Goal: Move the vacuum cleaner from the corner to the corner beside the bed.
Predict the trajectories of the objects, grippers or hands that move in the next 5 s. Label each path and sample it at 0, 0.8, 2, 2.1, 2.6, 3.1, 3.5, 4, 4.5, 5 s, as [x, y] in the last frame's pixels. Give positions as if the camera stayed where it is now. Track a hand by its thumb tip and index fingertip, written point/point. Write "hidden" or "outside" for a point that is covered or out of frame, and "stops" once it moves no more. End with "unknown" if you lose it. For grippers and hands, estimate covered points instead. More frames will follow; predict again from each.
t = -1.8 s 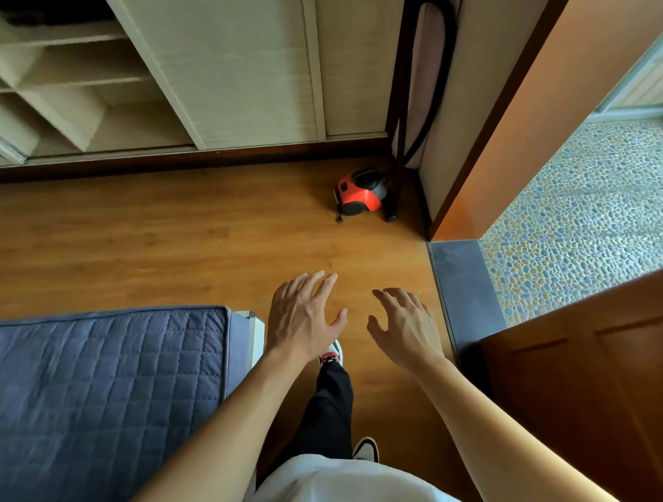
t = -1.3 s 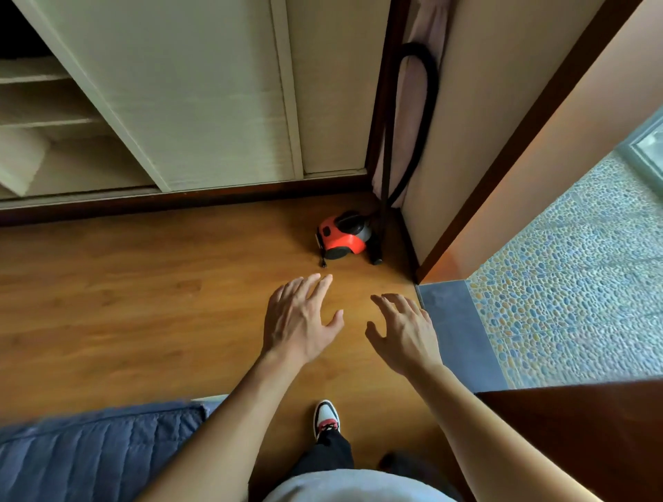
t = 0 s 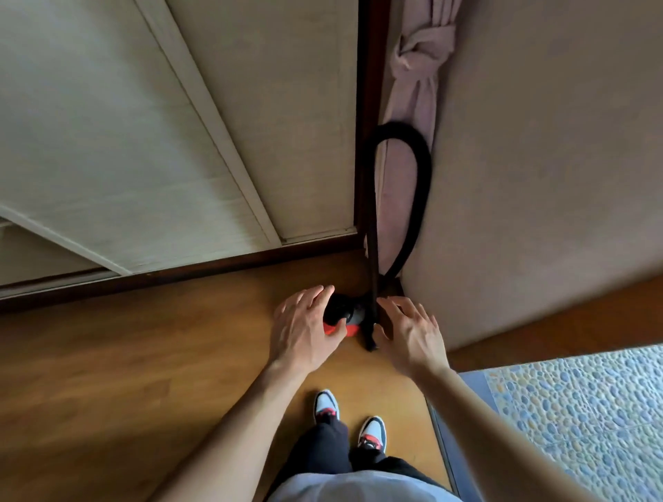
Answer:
red and black vacuum cleaner: [341, 315] [341, 315] [333, 320] [333, 321] [335, 327] [335, 329] [321, 319] [293, 301] [290, 258] [290, 254]
black vacuum wand with hose: [371, 228] [371, 228] [387, 260] [388, 259] [380, 267] [376, 255] [358, 232] [348, 158] [346, 66] [314, 69]
left hand: [342, 316]/[328, 285] [326, 305]/[320, 284] [345, 307]/[340, 303] [345, 307]/[340, 303] [347, 307]/[343, 308] [345, 307]/[340, 312] [331, 289]/[325, 296] [298, 255]/[290, 266] [288, 209]/[287, 220] [278, 199]/[271, 217]
right hand: [377, 330]/[382, 306] [362, 292]/[369, 284] [365, 268]/[368, 271] [364, 267]/[366, 270] [360, 275]/[363, 278] [352, 267]/[356, 271] [334, 251]/[341, 255] [315, 207]/[328, 214] [312, 140]/[324, 147] [298, 127]/[314, 125]

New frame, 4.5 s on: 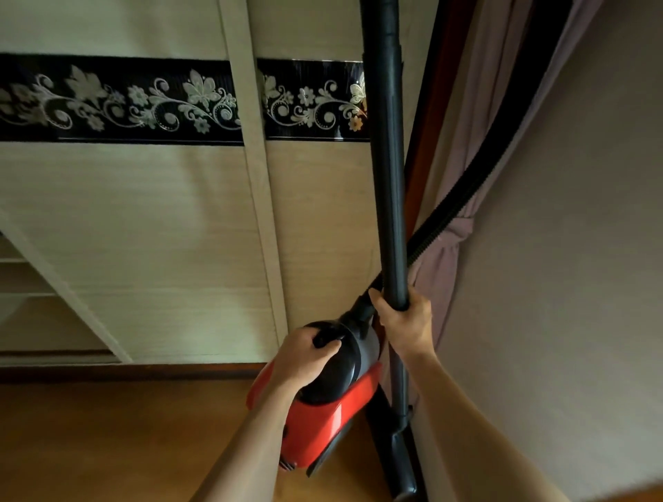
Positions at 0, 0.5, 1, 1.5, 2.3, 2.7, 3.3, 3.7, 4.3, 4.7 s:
red and black vacuum cleaner: [319, 385] [327, 379] [183, 433] outside outside outside outside outside outside outside
black vacuum wand with hose: [392, 233] [373, 230] [190, 258] outside outside outside outside outside outside outside
left hand: [337, 342]/[334, 351] [330, 331]/[323, 348] [179, 378]/[178, 391] outside outside outside outside outside outside outside
right hand: [372, 293]/[383, 302] [364, 283]/[380, 287] [192, 324]/[211, 323] outside outside outside outside outside outside outside

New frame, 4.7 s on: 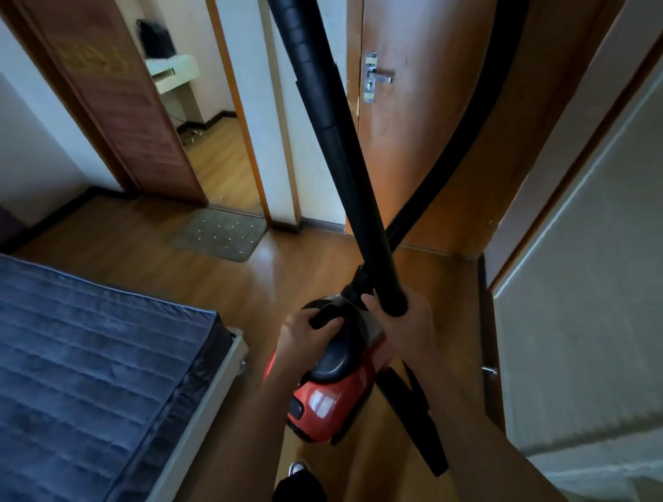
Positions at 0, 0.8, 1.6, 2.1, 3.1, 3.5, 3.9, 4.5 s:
red and black vacuum cleaner: [329, 364] [280, 208] [218, 155] [190, 145] [57, 145] [15, 141] outside outside
black vacuum wand with hose: [372, 238] [287, 116] [198, 81] [159, 78] [21, 79] outside outside outside
black power cord with plug: [249, 438] [273, 247] hidden hidden hidden hidden hidden outside
left hand: [338, 320]/[330, 336] [284, 186]/[281, 195] [211, 144]/[211, 146] [175, 136]/[176, 138] [48, 138]/[48, 140] [3, 136]/[3, 134] outside outside
right hand: [364, 299]/[375, 298] [292, 161]/[298, 164] [212, 115]/[217, 120] [176, 113]/[184, 108] [46, 112]/[52, 104] [2, 112]/[10, 108] outside outside

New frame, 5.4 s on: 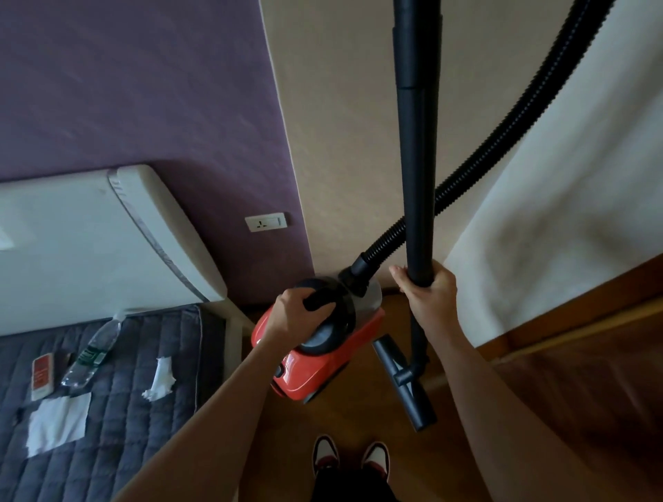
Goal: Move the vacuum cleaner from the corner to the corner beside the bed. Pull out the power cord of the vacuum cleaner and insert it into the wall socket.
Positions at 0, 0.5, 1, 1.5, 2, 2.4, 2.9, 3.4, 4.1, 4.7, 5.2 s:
red and black vacuum cleaner: [317, 334] [344, 334] [360, 337] [370, 340] [371, 338] [370, 336] [368, 337] [362, 336] stops
black vacuum wand with hose: [418, 212] [416, 252] [424, 275] [437, 278] [444, 277] [444, 278] [419, 307] stops
black power cord with plug: hidden hidden [318, 371] [310, 363] [310, 363] [310, 363] [310, 363] [310, 363] [310, 363] [309, 361] [296, 359]
left hand: [328, 305]/[322, 309] [353, 318]/[349, 319] [365, 325]/[364, 326] [377, 325]/[375, 327] [382, 322]/[379, 322] [380, 323]/[379, 316] [354, 335]/[350, 321] [332, 346]/[331, 335] [336, 358]/[331, 344] [339, 366]/[337, 363] [335, 345]/[334, 333]
right hand: [392, 270]/[401, 279] [395, 280]/[403, 289] [402, 290]/[407, 295] [414, 291]/[420, 295] [418, 290]/[424, 293] [418, 294]/[423, 297] [393, 319]/[399, 311] [351, 339]/[352, 330] [353, 336]/[353, 324] stops

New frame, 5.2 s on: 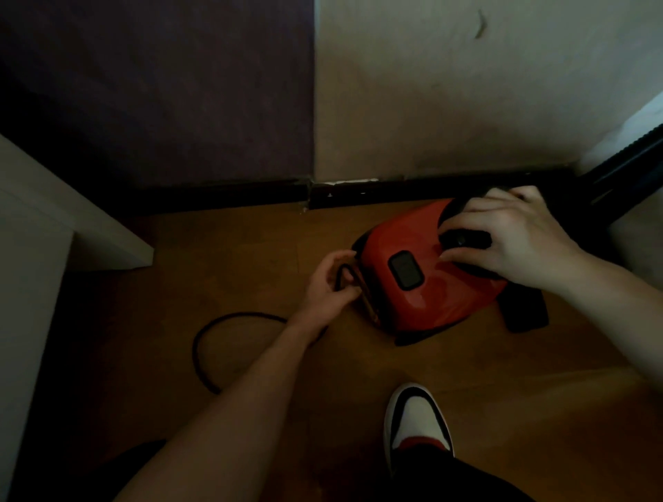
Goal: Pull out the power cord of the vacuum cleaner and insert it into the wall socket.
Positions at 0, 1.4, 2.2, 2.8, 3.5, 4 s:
black power cord with plug: [249, 326] [307, 380] [301, 391] [332, 398] [316, 370] [310, 391]
left hand: [358, 290]/[358, 259] [348, 307]/[346, 264] [359, 299]/[357, 292] [386, 317]/[388, 333] [345, 306]/[342, 288] [387, 327]/[379, 348]
right hand: [443, 255]/[444, 234] [433, 259]/[437, 241] [432, 260]/[434, 243] [431, 257]/[433, 239] [430, 253]/[449, 234] [428, 249]/[447, 230]

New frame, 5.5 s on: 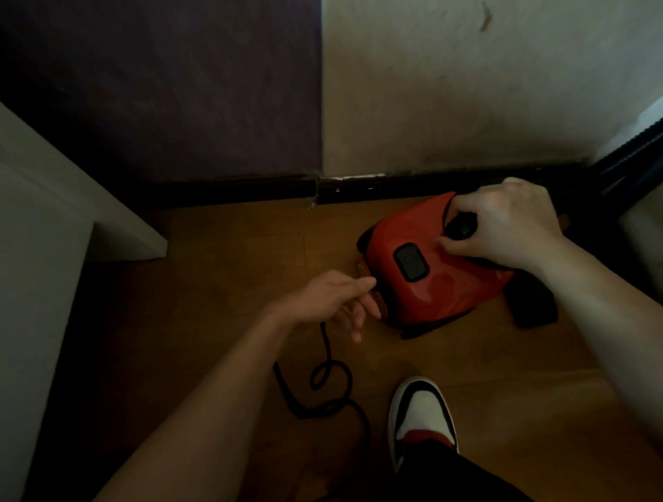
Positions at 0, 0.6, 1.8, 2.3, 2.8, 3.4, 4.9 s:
black power cord with plug: [323, 388] [338, 398] [278, 399] [278, 399] [266, 395] [221, 391] outside
left hand: [373, 284]/[377, 316] [399, 332]/[402, 337] [330, 334]/[344, 303] [231, 351]/[239, 337] [228, 395]/[227, 373] [172, 198]/[164, 180] unknown
right hand: [434, 238]/[456, 224] [435, 238]/[456, 225] [435, 249]/[448, 231] [360, 313]/[354, 282] [345, 348]/[337, 321] [264, 254]/[262, 221] unknown

